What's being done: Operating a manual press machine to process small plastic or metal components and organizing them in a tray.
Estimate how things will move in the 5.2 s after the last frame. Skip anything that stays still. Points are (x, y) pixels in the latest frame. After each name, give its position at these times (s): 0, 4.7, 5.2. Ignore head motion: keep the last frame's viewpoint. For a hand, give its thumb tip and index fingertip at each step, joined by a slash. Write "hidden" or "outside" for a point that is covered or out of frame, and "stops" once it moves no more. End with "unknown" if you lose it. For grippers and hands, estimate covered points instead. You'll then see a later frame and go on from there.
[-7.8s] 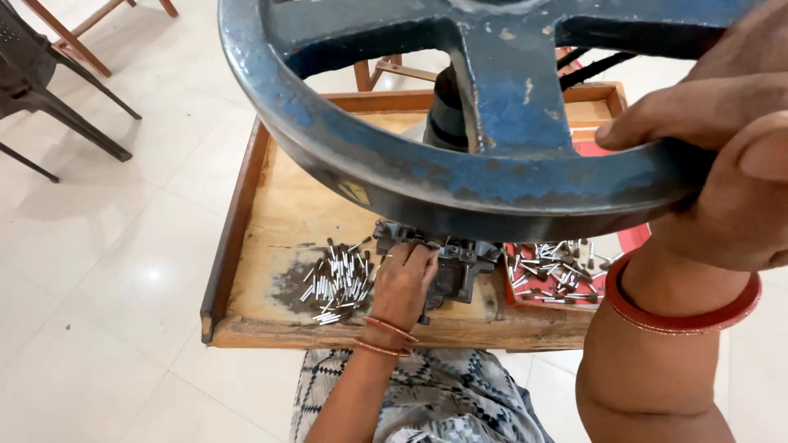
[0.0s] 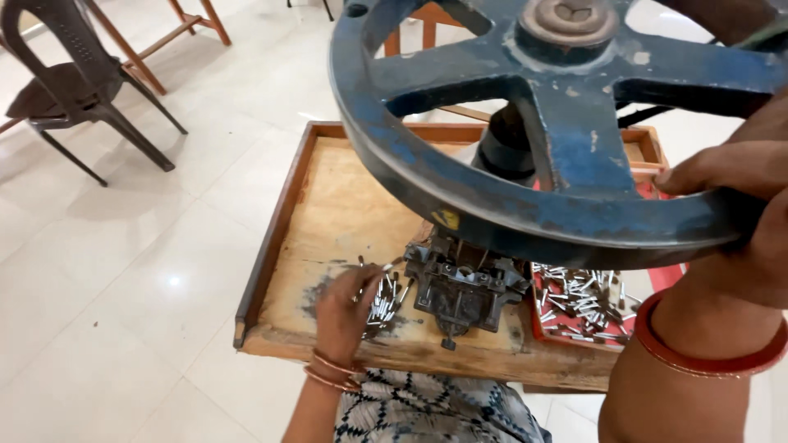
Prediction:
left hand: (378, 276)/(376, 268) (504, 327)/(489, 316) (345, 303)/(338, 300)

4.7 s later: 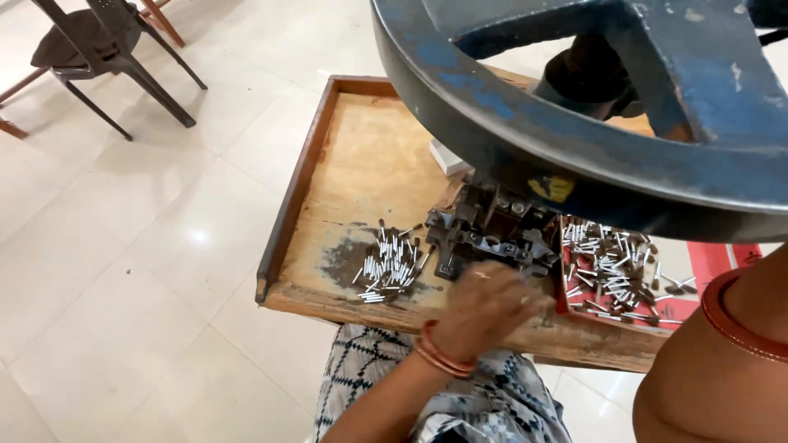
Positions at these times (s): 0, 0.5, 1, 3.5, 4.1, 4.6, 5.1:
blue metal press flywheel: hidden hidden (632, 25) hidden (649, 23) outside outside
left hand: (536, 299)/(520, 287) (370, 266)/(363, 262) (501, 274)/(479, 255) (509, 302)/(490, 251) (492, 300)/(484, 272) (568, 319)/(573, 300) (367, 272)/(361, 268)

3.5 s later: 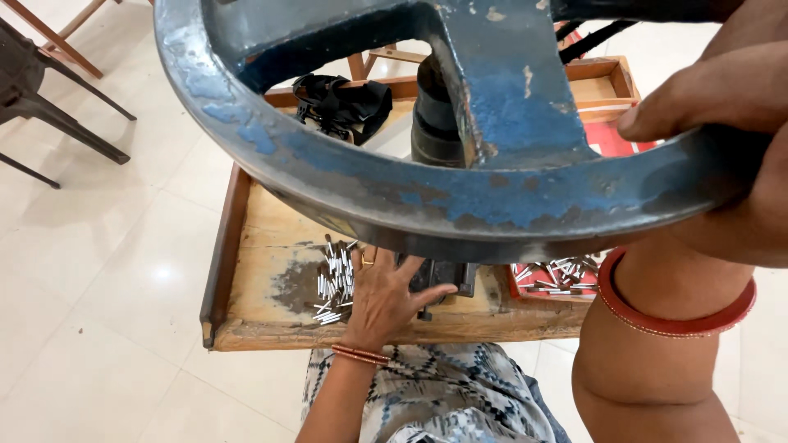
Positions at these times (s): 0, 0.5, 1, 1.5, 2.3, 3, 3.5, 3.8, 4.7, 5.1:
blue metal press flywheel: hidden (432, 4) outside outside outside outside outside outside outside outside
left hand: (453, 287)/(426, 241) (441, 287)/(429, 261) (509, 293)/(511, 274) (317, 282)/(311, 279) (408, 255)/(403, 247) (437, 295)/(421, 244) (435, 278)/(426, 244) (432, 263)/(443, 246) (287, 281)/(277, 276) (405, 263)/(400, 255)

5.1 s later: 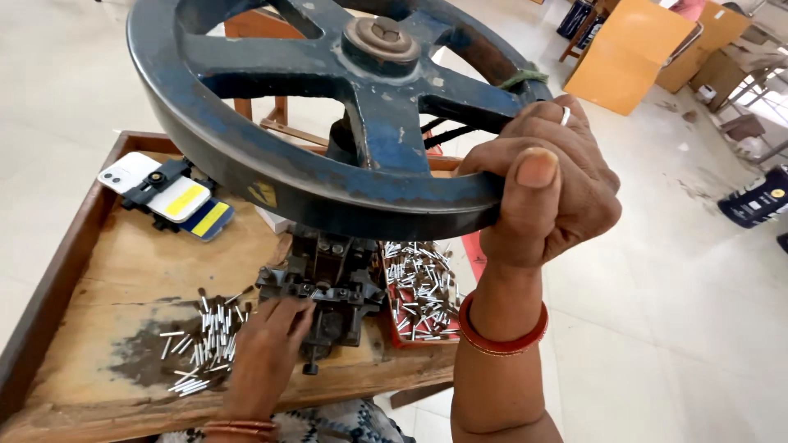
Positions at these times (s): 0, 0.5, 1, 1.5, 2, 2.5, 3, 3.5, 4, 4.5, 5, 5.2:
blue metal press flywheel: (378, 62) (378, 52) (387, 66) (358, 79) (385, 68) (397, 69) (380, 68) (388, 86) (383, 82) (348, 85) (392, 68) (391, 71)
left hand: (305, 312)/(300, 304) (333, 331)/(314, 287) (331, 335)/(323, 298) (332, 316)/(322, 286) (356, 331)/(333, 346) (167, 355)/(160, 363) (287, 325)/(283, 315) (337, 336)/(314, 291) (326, 341)/(317, 292) (320, 331)/(318, 293) (392, 331)/(384, 307) (204, 319)/(202, 302)
right hand: (541, 149)/(471, 164) (544, 144)/(472, 160) (549, 154)/(479, 166) (289, 190)/(344, 195) (564, 156)/(492, 167) (542, 166)/(501, 166) (549, 173)/(479, 169) (548, 189)/(476, 179) (543, 187)/(476, 177) (155, 162)/(256, 195) (550, 158)/(508, 165) (541, 161)/(510, 172)

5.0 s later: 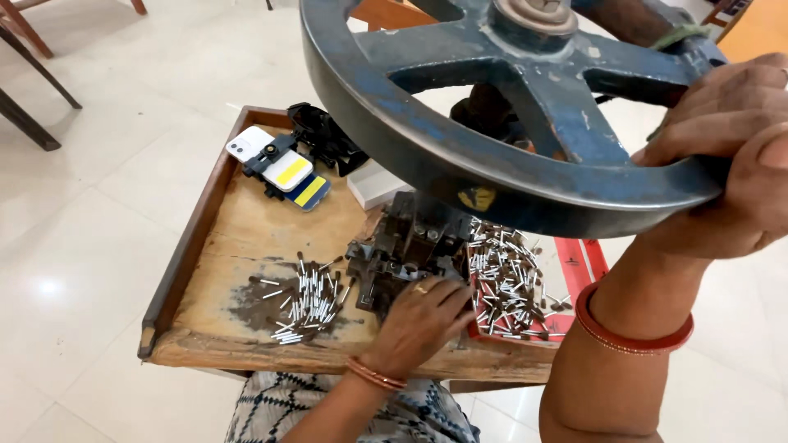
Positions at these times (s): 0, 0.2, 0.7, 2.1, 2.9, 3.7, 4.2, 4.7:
blue metal press flywheel: (532, 34) (531, 38) (535, 34) (526, 39) (530, 33) (531, 44) (511, 51) (522, 36)
small metal pin with dark tip: hidden hidden (395, 272) (421, 273) hidden hidden hidden hidden
left hand: (474, 317)/(468, 292) (302, 277)/(301, 261) (388, 283)/(385, 271) (408, 291)/(418, 272) (325, 287)/(322, 278) (418, 320)/(405, 273) (413, 315)/(413, 278) (453, 317)/(441, 311)
right hand: (731, 145)/(658, 151) (719, 148)/(661, 160) (763, 148)/(657, 170) (702, 182)/(600, 171) (743, 150)/(640, 163) (765, 161)/(640, 156) (327, 118)/(401, 167) (745, 142)/(648, 160)

